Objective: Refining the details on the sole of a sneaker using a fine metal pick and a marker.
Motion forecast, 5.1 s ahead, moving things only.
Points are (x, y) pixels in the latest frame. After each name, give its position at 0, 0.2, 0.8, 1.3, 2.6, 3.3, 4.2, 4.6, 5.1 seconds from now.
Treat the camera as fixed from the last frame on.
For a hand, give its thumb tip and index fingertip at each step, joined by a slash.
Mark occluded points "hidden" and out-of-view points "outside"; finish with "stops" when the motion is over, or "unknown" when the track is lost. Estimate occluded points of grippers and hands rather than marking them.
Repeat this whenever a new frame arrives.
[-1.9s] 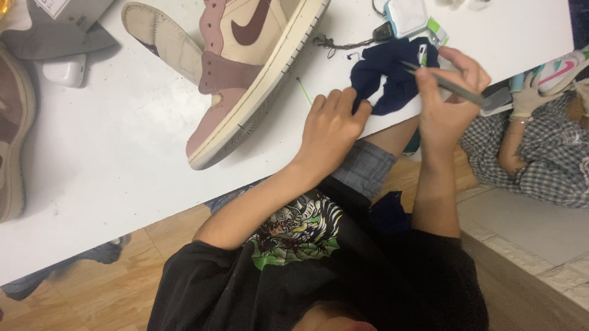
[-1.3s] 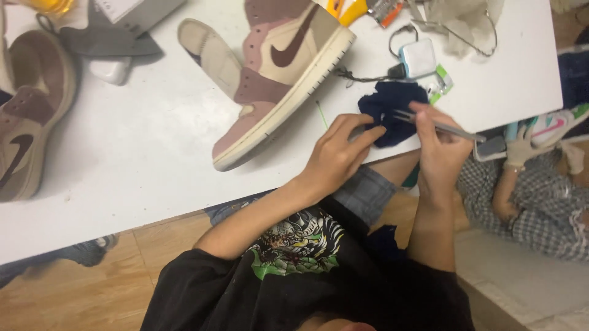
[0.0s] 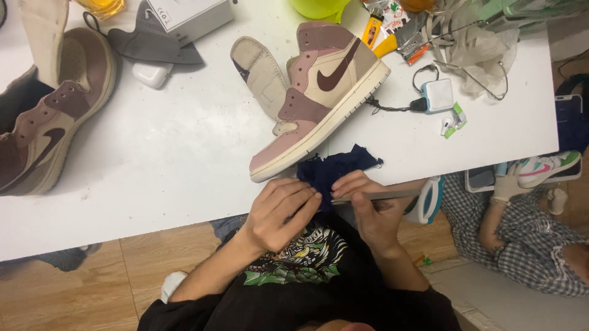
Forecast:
pink and cream high-top sneaker: (315, 97) (315, 97) (313, 87) (308, 99) (270, 96) (270, 87) (259, 89) (268, 92) (269, 91)
metal tweezers: (375, 196) (386, 192) (436, 179) (486, 173) (323, 173) (318, 170) (329, 168) (307, 166) (360, 132)
navy blue cloth: (333, 173) (334, 170) (346, 153) (406, 134) (364, 123) stops
left hand: (316, 201)/(322, 201) (315, 181)/(323, 180) (298, 148)/(296, 112) (254, 143)/(255, 111) (234, 145)/(232, 105) (240, 64)/(226, 38) (234, 59)/(224, 20) stops
right hand: (358, 188)/(347, 201) (380, 183)/(364, 196) (430, 161)/(415, 169) (479, 148)/(465, 143) (305, 177)/(296, 170) (296, 175)/(288, 165) (301, 164)/(313, 171) (289, 153)/(313, 157) (331, 115)/(327, 114)

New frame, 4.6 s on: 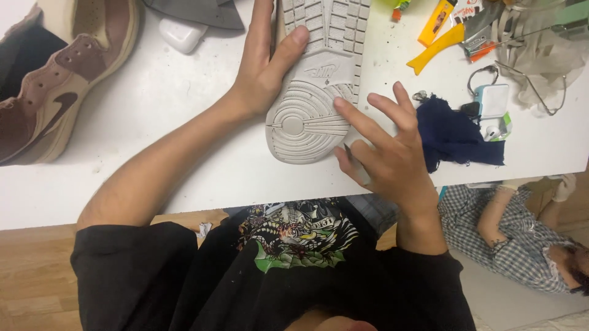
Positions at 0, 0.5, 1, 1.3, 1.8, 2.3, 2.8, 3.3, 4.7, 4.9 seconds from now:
metal tweezers: (358, 165) (434, 139) (410, 132) (396, 146) (401, 137) (439, 163) (411, 205) (421, 173) (388, 128) (399, 133)
navy blue cloth: (455, 136) (455, 136) (455, 136) (455, 136) (455, 136) (455, 136) (458, 151) (462, 147) stops
right hand: (340, 148)/(365, 156) (405, 116)/(392, 111) (365, 111)/(367, 112) (365, 115)/(371, 118) (366, 111)/(369, 112) (438, 132)/(444, 142) (400, 188)/(409, 192) (385, 141)/(394, 132) (356, 105)/(356, 93) (363, 107)/(361, 96)

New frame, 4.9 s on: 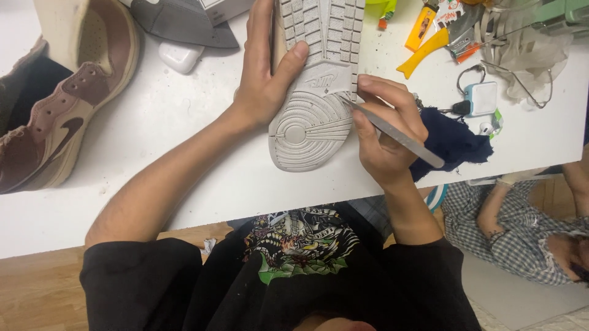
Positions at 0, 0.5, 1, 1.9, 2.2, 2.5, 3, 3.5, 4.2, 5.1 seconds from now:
metal tweezers: (394, 133) (394, 132) (394, 133) (390, 135) (395, 143) (400, 143) (455, 127) (429, 175) (417, 127) (411, 136)
right hand: (358, 111)/(355, 101) (359, 107)/(356, 99) (361, 108)/(357, 104) (363, 111)/(358, 104) (367, 117)/(361, 114) (377, 118)/(370, 112) (438, 113)/(417, 112) (421, 156)/(422, 144) (376, 111)/(365, 97) (375, 114)/(364, 103)

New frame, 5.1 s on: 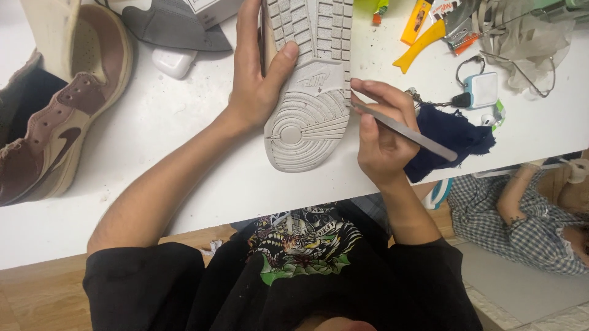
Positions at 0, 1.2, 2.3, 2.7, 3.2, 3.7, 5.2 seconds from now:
metal tweezers: (405, 131) (389, 131) (389, 131) (386, 139) (380, 145) (385, 136) (386, 138)
right hand: (368, 111)/(357, 100) (358, 114)/(351, 99) (360, 113)/(352, 101) (353, 117)/(351, 105) (351, 118)/(347, 107) (355, 117)/(351, 106) (357, 115)/(354, 109)

